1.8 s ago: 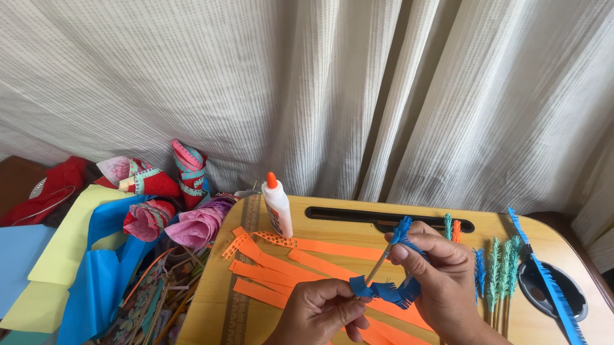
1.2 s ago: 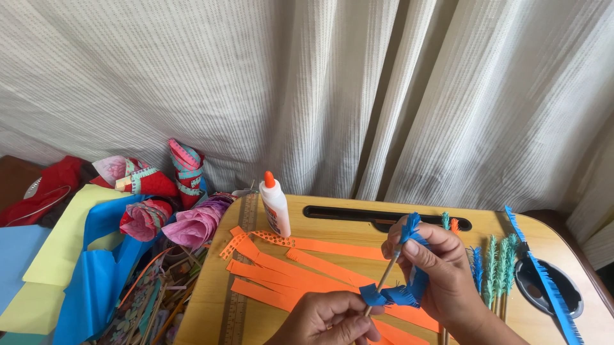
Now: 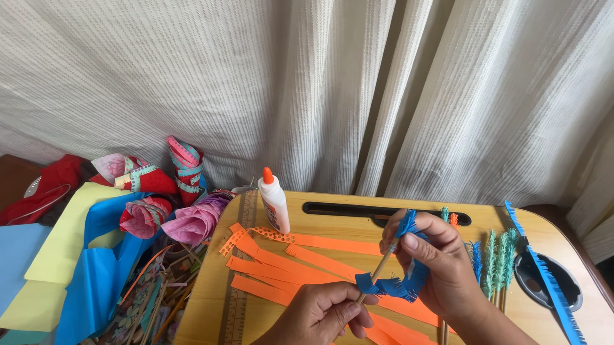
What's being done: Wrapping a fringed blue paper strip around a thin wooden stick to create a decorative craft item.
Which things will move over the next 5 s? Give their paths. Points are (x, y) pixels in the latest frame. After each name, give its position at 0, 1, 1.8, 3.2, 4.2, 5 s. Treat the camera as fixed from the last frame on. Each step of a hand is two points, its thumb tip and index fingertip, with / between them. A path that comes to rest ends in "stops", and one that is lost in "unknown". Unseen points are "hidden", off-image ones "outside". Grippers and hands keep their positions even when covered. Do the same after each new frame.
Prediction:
thin wooden stick: (374, 276) (379, 277) (371, 271) (364, 269) (360, 264) (373, 270)
curled fringed blue paper strip: (416, 268) (420, 266) (418, 265) (415, 269) (408, 264) (412, 251)
left hand: (359, 304)/(374, 306) (362, 311)/(377, 314) (358, 303)/(366, 307) (352, 297)/(360, 296) (353, 294)/(354, 294) (353, 295)/(371, 299)
right hand: (405, 239)/(396, 236) (408, 235)/(397, 238) (406, 233)/(394, 222) (400, 243)/(399, 231) (407, 247)/(394, 238) (411, 229)/(404, 228)

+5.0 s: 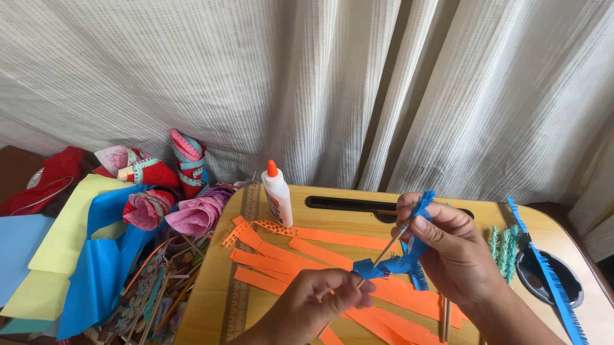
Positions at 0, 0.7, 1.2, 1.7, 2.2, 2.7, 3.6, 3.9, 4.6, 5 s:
thin wooden stick: (375, 264) (377, 258) (374, 261) (371, 257) (373, 259) (371, 257) (366, 258) (363, 259) (358, 260) (353, 262)
curled fringed blue paper strip: (414, 245) (422, 233) (416, 235) (414, 218) (414, 214) (415, 215) (411, 214) stops
left hand: (355, 287)/(373, 292) (316, 269)/(331, 261) (358, 295)/(370, 313) (357, 289)/(367, 310) (360, 292)/(373, 305) (353, 280)/(369, 299) (350, 277)/(361, 298) (348, 275)/(359, 293) (346, 274)/(356, 283) (345, 275)/(354, 279)
right hand: (414, 223)/(407, 222) (428, 212)/(421, 208) (415, 219)/(412, 214) (410, 216)/(406, 214) (409, 216)/(405, 216) (408, 218)/(401, 218) (405, 219)/(401, 219) (405, 221)/(401, 222) (405, 224)/(401, 214) (407, 224)/(400, 216)

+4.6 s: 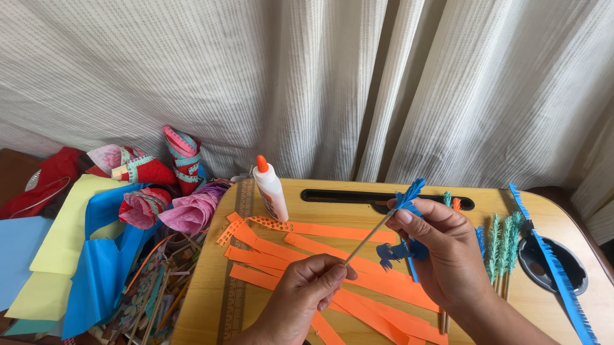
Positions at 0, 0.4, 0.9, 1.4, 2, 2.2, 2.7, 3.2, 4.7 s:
curled fringed blue paper strip: (408, 207) (406, 208) (412, 206) (413, 218) (415, 204) (413, 203) (417, 204) (417, 206) (410, 204)
left hand: (342, 268)/(353, 277) (341, 269)/(351, 272) (345, 271)/(357, 282) (343, 269)/(360, 286) (340, 269)/(351, 287) (342, 271)/(350, 288) (349, 275)/(357, 295) (349, 276)/(354, 293) (339, 267)/(350, 282)
right hand: (402, 216)/(397, 206) (403, 215)/(396, 208) (410, 213)/(408, 211) (414, 209)/(410, 207) (412, 203)/(408, 204) (414, 208)/(410, 205) (415, 211)/(421, 179) (408, 212)/(421, 176) (405, 214)/(436, 159)

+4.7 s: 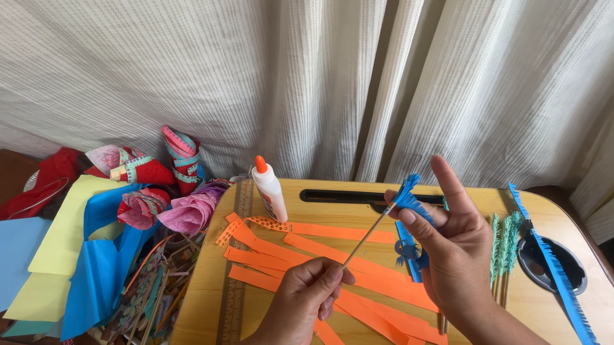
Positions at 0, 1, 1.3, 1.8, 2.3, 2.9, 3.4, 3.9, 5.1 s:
thin wooden stick: (355, 251) (359, 261) (354, 259) (354, 262) (364, 263) (357, 256) (351, 256) (348, 256) (353, 262)
curled fringed blue paper strip: (410, 205) (403, 213) (401, 213) (404, 214) (407, 213) (401, 212) (401, 216) stops
left hand: (339, 268)/(349, 283) (350, 278)/(358, 294) (346, 277)/(356, 288) (349, 279)/(355, 282) (353, 287)/(364, 296) (345, 278)/(353, 283) (343, 276)/(349, 277) (344, 273)/(343, 277) (353, 278)/(350, 283)
right hand: (404, 215)/(436, 160) (397, 223)/(422, 165) (396, 224)/(421, 166) (396, 222)/(421, 165) (401, 222)/(412, 164) (396, 225)/(408, 164) (392, 230)/(401, 168) (391, 240)/(393, 172) (392, 223)/(398, 176)

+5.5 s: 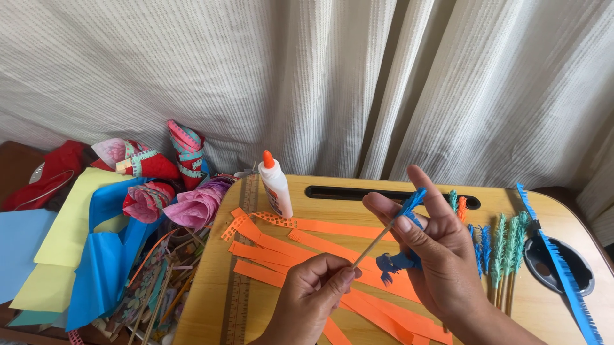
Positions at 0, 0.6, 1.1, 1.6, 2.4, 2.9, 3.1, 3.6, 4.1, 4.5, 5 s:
curled fringed blue paper strip: (410, 218) (405, 222) (402, 227) (401, 230) (401, 232) (399, 233) (398, 234) (397, 231) (400, 224) (397, 222) (395, 217)
left hand: (350, 271)/(359, 276) (353, 271)/(351, 279) (349, 268)/(348, 270) (349, 269)/(346, 267) (350, 270)/(344, 270) (351, 272)/(344, 272) (353, 272)/(344, 274) (353, 271)/(344, 274) (347, 266)/(361, 271) (346, 266)/(357, 269) (346, 268)/(352, 268)
right hand: (401, 220)/(409, 171) (394, 229)/(401, 173) (387, 239)/(396, 173) (388, 257)/(391, 174) (388, 259)/(393, 177) (386, 261)/(391, 180) (383, 264)/(390, 180) (391, 258)/(380, 185) (388, 233)/(375, 189) (388, 234)/(384, 228) (385, 235)/(384, 223)

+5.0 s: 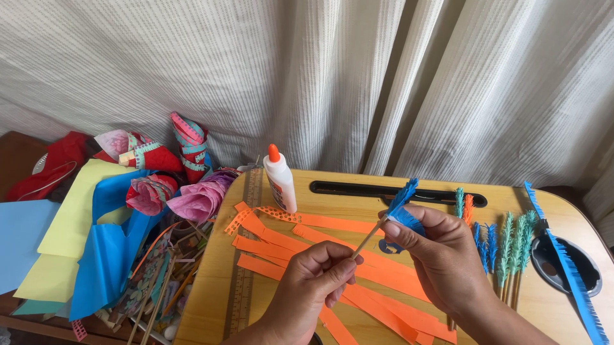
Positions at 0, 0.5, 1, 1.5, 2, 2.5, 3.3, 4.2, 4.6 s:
left hand: (351, 263)/(356, 264) (352, 261)/(350, 263) (344, 253)/(359, 263) (352, 263)/(356, 263) (353, 264)/(357, 273) (352, 261)/(356, 265) (342, 254)/(352, 255) (348, 259)/(351, 257) (351, 264)/(351, 258)
right hand: (390, 231)/(389, 219) (397, 231)/(389, 217) (398, 232)/(389, 218) (393, 236)/(386, 225) (393, 238)/(384, 224) (392, 235)/(380, 223) (392, 234)/(390, 218) (389, 235)/(392, 224) (387, 235)/(391, 231)

